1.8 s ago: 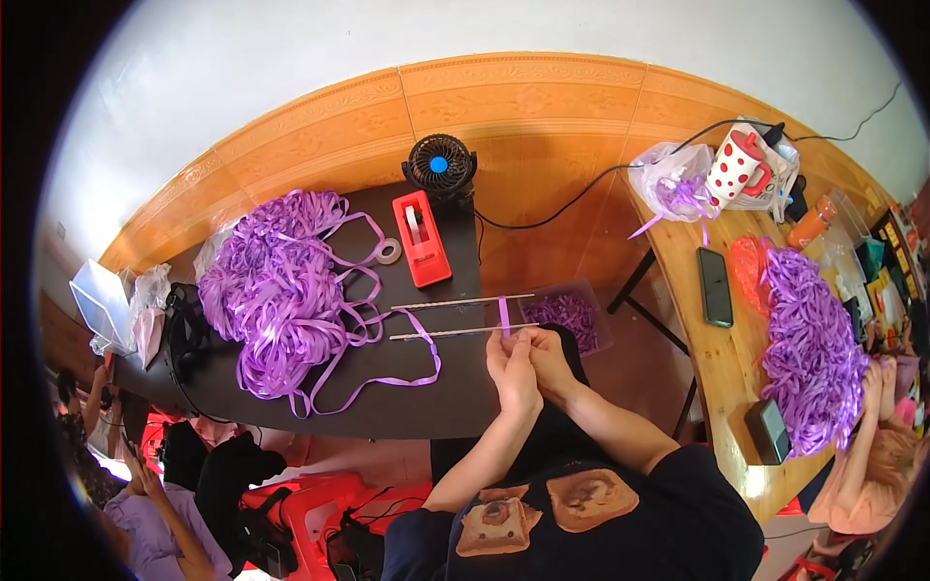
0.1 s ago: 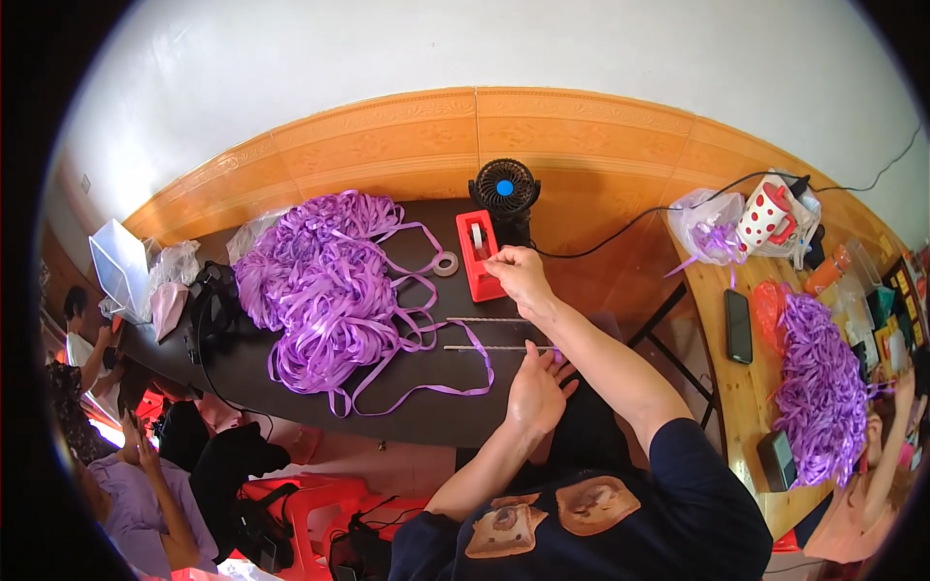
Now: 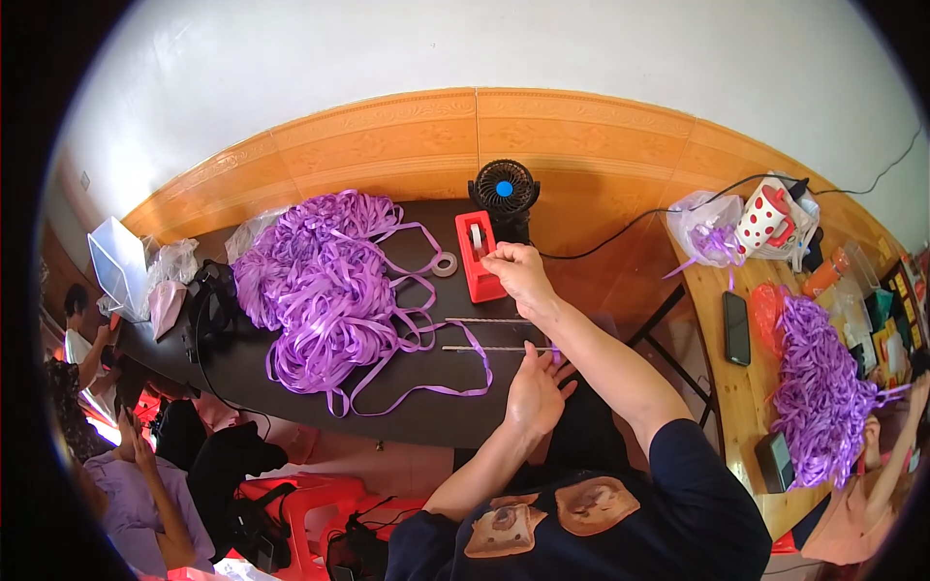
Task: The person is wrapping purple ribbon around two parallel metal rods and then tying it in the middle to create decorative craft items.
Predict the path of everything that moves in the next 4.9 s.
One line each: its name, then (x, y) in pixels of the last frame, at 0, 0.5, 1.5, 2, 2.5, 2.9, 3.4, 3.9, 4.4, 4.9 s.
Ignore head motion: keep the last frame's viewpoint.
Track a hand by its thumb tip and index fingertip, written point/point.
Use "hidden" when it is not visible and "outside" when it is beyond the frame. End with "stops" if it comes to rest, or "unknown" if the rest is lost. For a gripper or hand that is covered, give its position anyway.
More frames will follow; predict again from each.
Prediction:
right hand: (483, 263)/(486, 270) (489, 291)/(493, 295) (560, 335)/(566, 337) (555, 339)/(559, 340) (553, 343)/(563, 339) (544, 340)/(565, 335) (563, 344)/(565, 347) (570, 336)/(564, 340) (550, 344)/(543, 345) (548, 346)/(537, 336)

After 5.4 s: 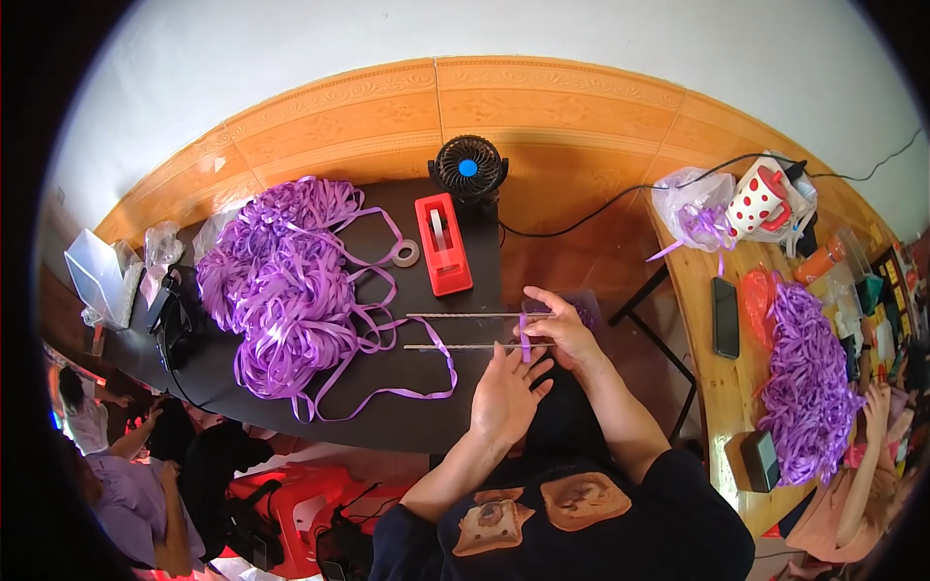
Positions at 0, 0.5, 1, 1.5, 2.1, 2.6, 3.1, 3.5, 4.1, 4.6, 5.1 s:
purple ribbon strip: (525, 337) (524, 338) (522, 338) (522, 337) (585, 330) hidden hidden hidden hidden hidden hidden
purple ribbon strip: (421, 395) (421, 395) (421, 395) (421, 395) (421, 395) (440, 351) (457, 378) (562, 391) (581, 371) (532, 324) (522, 332)
left hand: (494, 346)/(536, 342) (491, 346)/(535, 342) (487, 346)/(533, 343) (489, 344)/(533, 342) (550, 392)/(563, 377) (450, 378)/(442, 374) (522, 419)/(521, 415) (575, 432)/(585, 424) (572, 386)/(576, 378) (531, 355)/(532, 349) (531, 359)/(532, 354)
right hand: (528, 329)/(527, 292) (532, 322)/(506, 299) (522, 324)/(504, 296) (533, 318)/(512, 296) (597, 304)/(588, 289) (585, 318)/(588, 306) (534, 404)/(519, 395) (597, 392)/(597, 379) (582, 333)/(577, 319) (534, 301)/(520, 287) (509, 321)/(503, 311)

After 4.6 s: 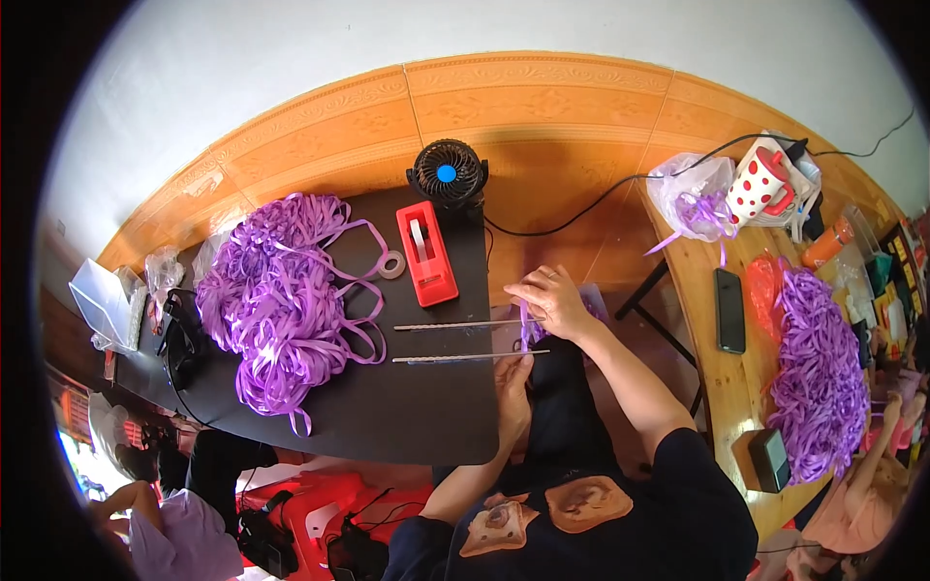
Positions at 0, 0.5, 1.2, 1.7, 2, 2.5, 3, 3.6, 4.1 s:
purple ribbon strip: (525, 328) (517, 337) (518, 379) (519, 388) (520, 390) (518, 389) (520, 386) (519, 309) (514, 314)
left hand: (527, 360)/(528, 354) (528, 363)/(528, 358) (528, 453)/(530, 451) (524, 434)/(517, 429) (524, 435)/(522, 430) (526, 445)/(523, 445) (525, 457)/(526, 452) (534, 423)/(544, 413) (535, 381)/(538, 369)
right hand: (528, 304)/(512, 290) (505, 326)/(498, 316) (514, 421)/(506, 425) (518, 477)/(513, 478) (519, 478)/(512, 478) (550, 392)/(546, 379) (525, 413)/(518, 405) (512, 271)/(508, 272) (509, 289)/(504, 293)

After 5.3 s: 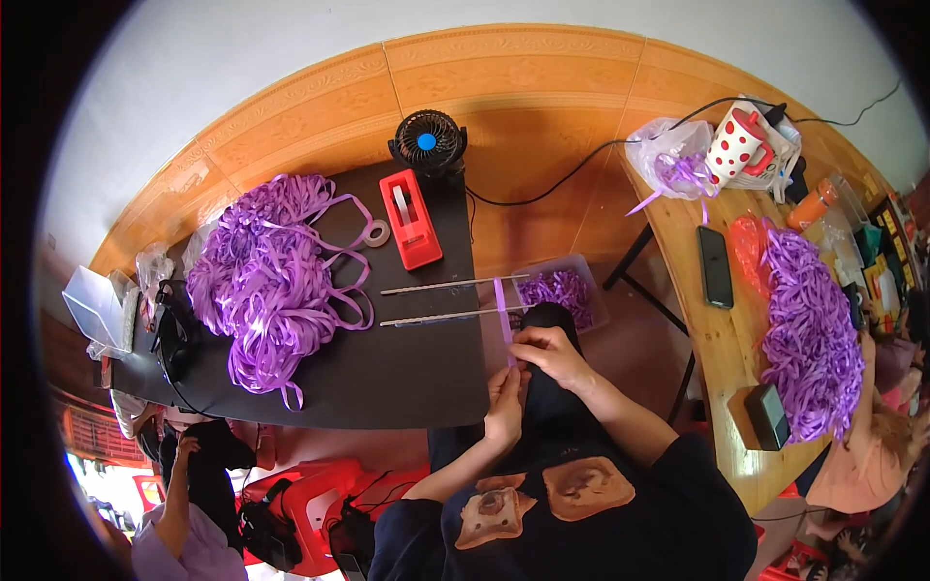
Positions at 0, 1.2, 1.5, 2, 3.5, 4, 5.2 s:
purple ribbon strip: (504, 320) (507, 331) (508, 330) (500, 272) (500, 302) (501, 298) (507, 308)
left hand: (513, 368)/(524, 368) (518, 402)/(520, 401) (518, 403)/(522, 390) (523, 335)/(517, 319) (514, 313)/(501, 296) (521, 316)/(514, 315) (474, 307)/(518, 305)
right hand: (516, 347)/(514, 348) (523, 379)/(511, 368) (516, 363)/(509, 355) (491, 252)/(499, 258) (505, 321)/(501, 322) (504, 320)/(502, 324) (416, 227)/(427, 235)

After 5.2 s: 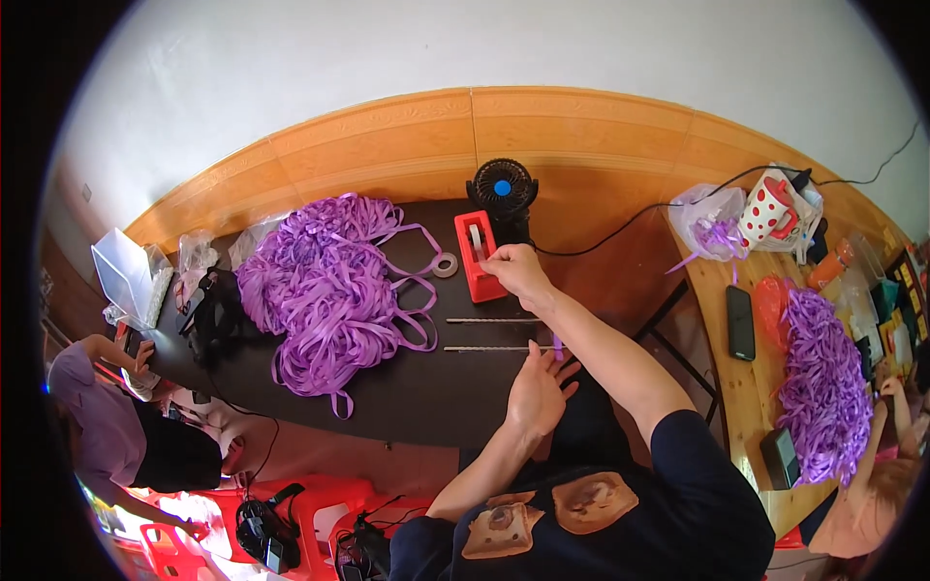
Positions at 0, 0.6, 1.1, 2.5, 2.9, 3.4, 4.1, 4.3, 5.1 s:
right hand: (480, 265)/(487, 273) (490, 291)/(495, 293) (547, 301)/(554, 307) (553, 340)/(567, 336) (555, 334)/(578, 332) (575, 330)/(569, 336) (552, 345)/(542, 344) (545, 344)/(537, 345) (568, 336)/(561, 307)

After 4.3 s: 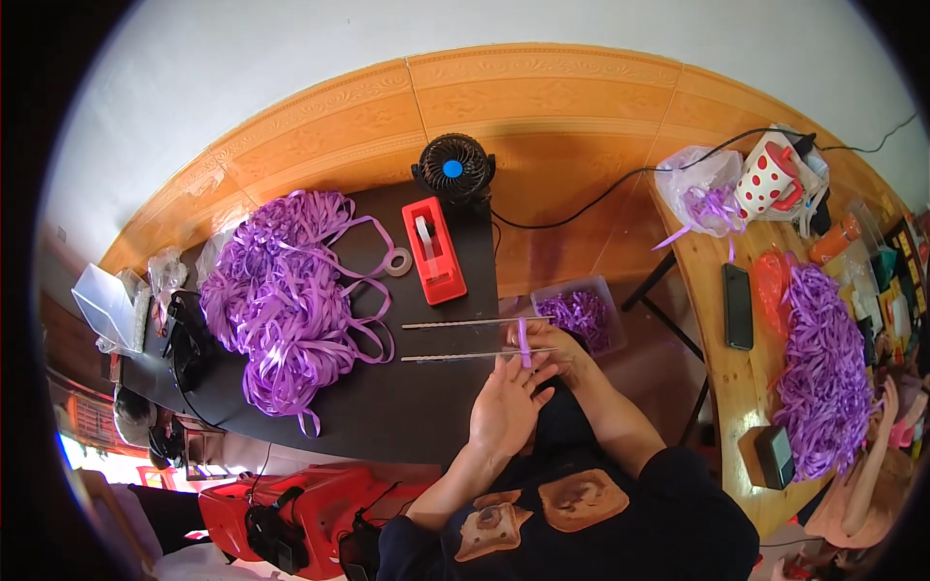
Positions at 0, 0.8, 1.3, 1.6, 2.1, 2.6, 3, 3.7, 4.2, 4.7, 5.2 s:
purple ribbon strip: (523, 343) (525, 340) (525, 340) (526, 340) (524, 341) (524, 341) (522, 341) (524, 337) (603, 309) hidden hidden
purple ribbon strip: hidden hidden hidden hidden hidden hidden hidden (373, 345) (373, 345) (382, 298) (391, 390)
left hand: (497, 359)/(535, 350) (497, 355)/(536, 348) (495, 355)/(535, 346) (493, 355)/(536, 347) (491, 357)/(533, 349) (492, 357)/(534, 350) (492, 358)/(532, 349) (524, 366)/(550, 354) (524, 408)/(543, 396) (384, 321)/(382, 311) (501, 441)/(508, 423)
right hand: (518, 338)/(510, 338) (543, 329)/(534, 295) (529, 329)/(514, 299) (545, 306)/(507, 299) (536, 317)/(499, 299) (547, 304)/(505, 298) (526, 332)/(501, 302) (535, 315)/(510, 299) (615, 288)/(608, 278) (601, 323)/(600, 315) (518, 423)/(497, 410)

